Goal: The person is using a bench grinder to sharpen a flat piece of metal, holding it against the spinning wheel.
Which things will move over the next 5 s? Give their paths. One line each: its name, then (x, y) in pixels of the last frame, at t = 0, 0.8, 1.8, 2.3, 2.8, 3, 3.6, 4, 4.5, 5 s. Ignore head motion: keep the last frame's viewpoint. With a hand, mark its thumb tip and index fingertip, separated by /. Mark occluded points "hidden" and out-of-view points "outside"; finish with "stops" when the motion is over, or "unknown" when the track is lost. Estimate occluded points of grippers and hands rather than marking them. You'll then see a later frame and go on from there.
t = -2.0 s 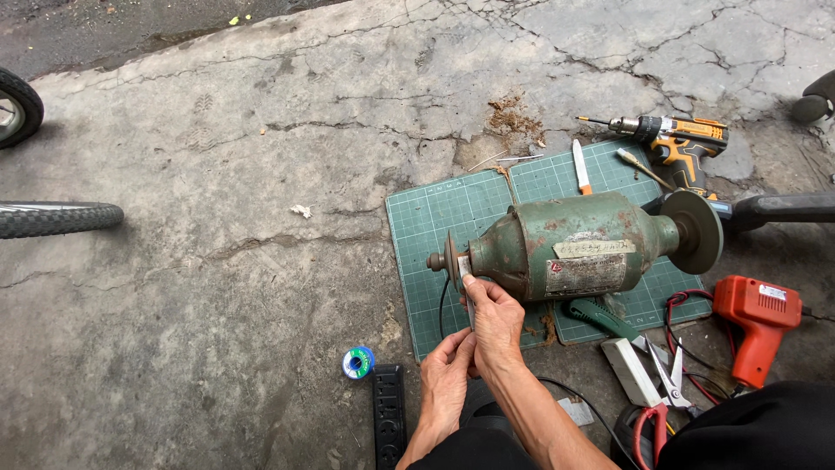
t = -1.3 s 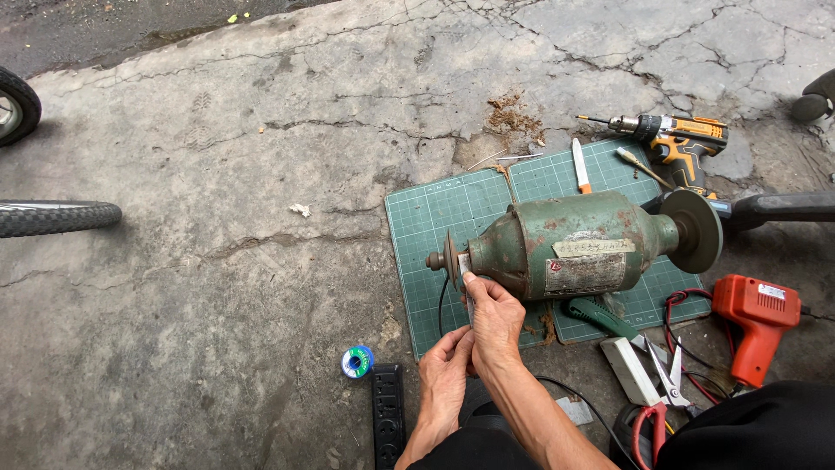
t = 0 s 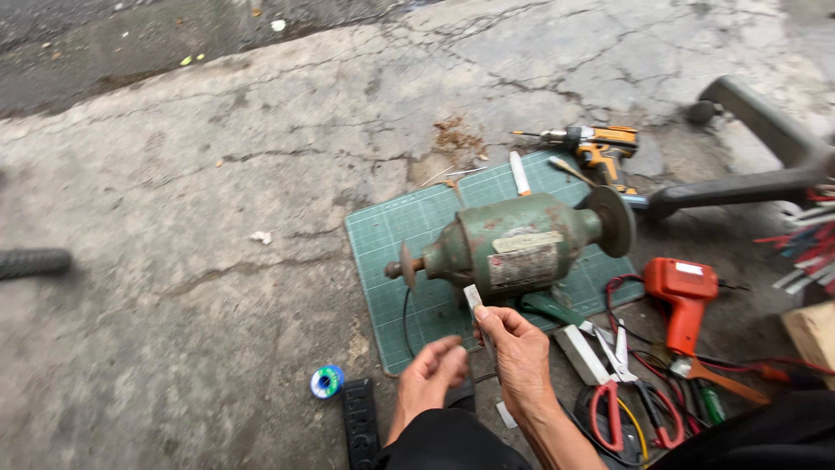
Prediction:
small flat metal strip: (472, 296) (622, 275) (625, 250) (648, 234) (706, 238) (737, 240) (624, 250) (621, 241) (613, 237) (608, 235)
steel tweezers: (487, 336) (632, 317) (641, 280) (667, 269) (730, 278) (762, 283) (643, 288) (642, 276) (638, 270) (636, 269)
left hand: (460, 350)/(462, 337) (631, 279)/(629, 286) (626, 257)/(621, 261) (647, 246)/(645, 248) outside (761, 247)/(740, 241) (624, 265)/(617, 263) (619, 255)/(611, 255) (611, 253)/(603, 253) (607, 253)/(599, 253)
right hand: (477, 311)/(475, 320) (627, 298)/(621, 307) (641, 290)/(630, 298) (674, 281)/(660, 300) outside (769, 313)/(768, 348) (649, 305)/(643, 326) (648, 291)/(642, 312) (647, 284)/(634, 299) (644, 282)/(633, 295)

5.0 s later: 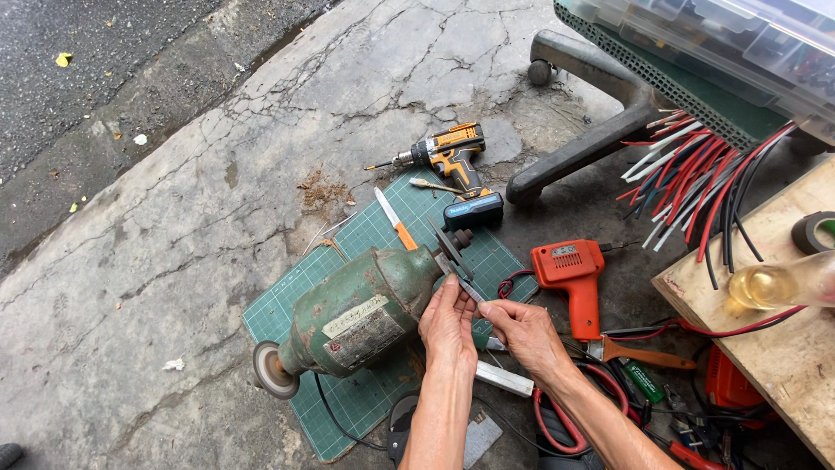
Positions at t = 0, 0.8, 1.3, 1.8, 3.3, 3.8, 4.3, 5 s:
right hand: (483, 305)/(477, 322) (484, 304)/(478, 320) (485, 303)/(475, 306) (486, 301)/(474, 303) (479, 307)/(487, 335) (478, 305)/(474, 327) (481, 304)/(473, 318) (477, 298)/(469, 311)

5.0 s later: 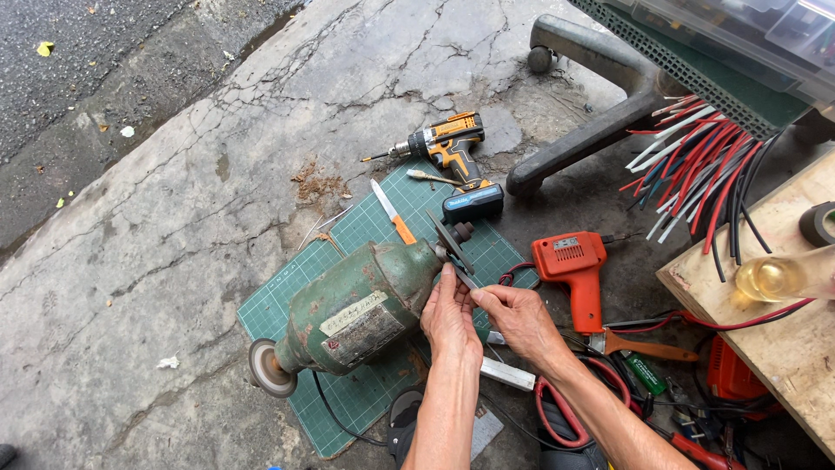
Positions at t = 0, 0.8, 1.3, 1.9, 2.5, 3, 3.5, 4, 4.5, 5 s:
small flat metal strip: (444, 256) (454, 273) (486, 336) (486, 382) (526, 414) (528, 409) (547, 444) (537, 392) (535, 402) (470, 376)
steel tweezers: (470, 283) (482, 306) (527, 368) (592, 355) (603, 375) (602, 373) (588, 372) (583, 361) (597, 352) (515, 385)
left hand: (451, 265)/(457, 270) (462, 291)/(464, 290) (508, 374)/(492, 331) (469, 384)/(472, 363) (516, 421)/(519, 413) (523, 420)/(529, 404) (531, 451)/(551, 406) (525, 418)/(539, 399) (532, 422)/(524, 374) (472, 364)/(475, 348)
right hand: (477, 292)/(469, 305) (493, 319)/(507, 347) (548, 398)/(535, 410) (624, 415)/(585, 393) (556, 419)/(551, 424) (551, 415)/(546, 407) (548, 418)/(545, 412) (555, 392)/(543, 380) (558, 385)/(560, 389) (550, 410)/(527, 401)

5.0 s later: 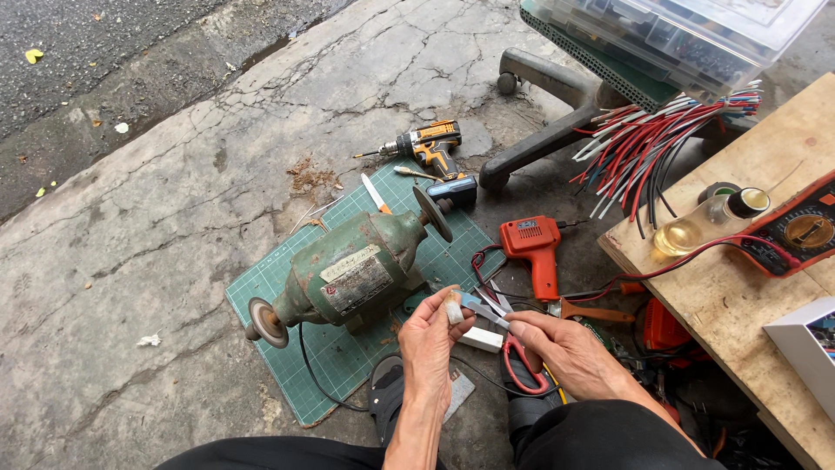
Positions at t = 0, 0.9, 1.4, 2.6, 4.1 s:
small flat metal strip: (453, 309) (476, 311) (474, 306) (439, 245) (439, 242)
steel tweezers: (489, 312) (493, 306) (485, 303) (454, 264) (451, 252)
left hand: (455, 297)/(457, 288) (466, 295)/(469, 284) (457, 287)/(458, 279) (437, 243)/(438, 243) (435, 242)/(435, 246)
right hand: (517, 326)/(499, 328) (503, 320)/(508, 342) (492, 321)/(491, 330) (457, 272)/(450, 278) (453, 258)/(449, 273)

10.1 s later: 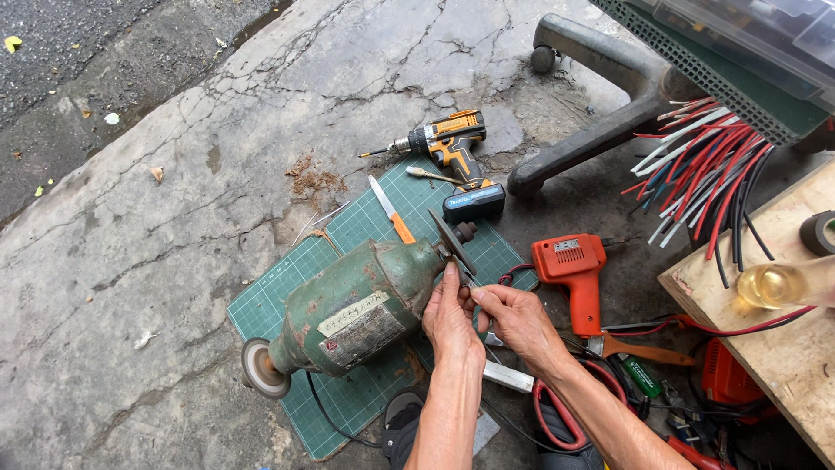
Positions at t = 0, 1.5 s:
small flat metal strip: (459, 272) outside
steel tweezers: (471, 285) outside
left hand: (453, 265)/(458, 277) outside
right hand: (478, 290)/(468, 304) outside

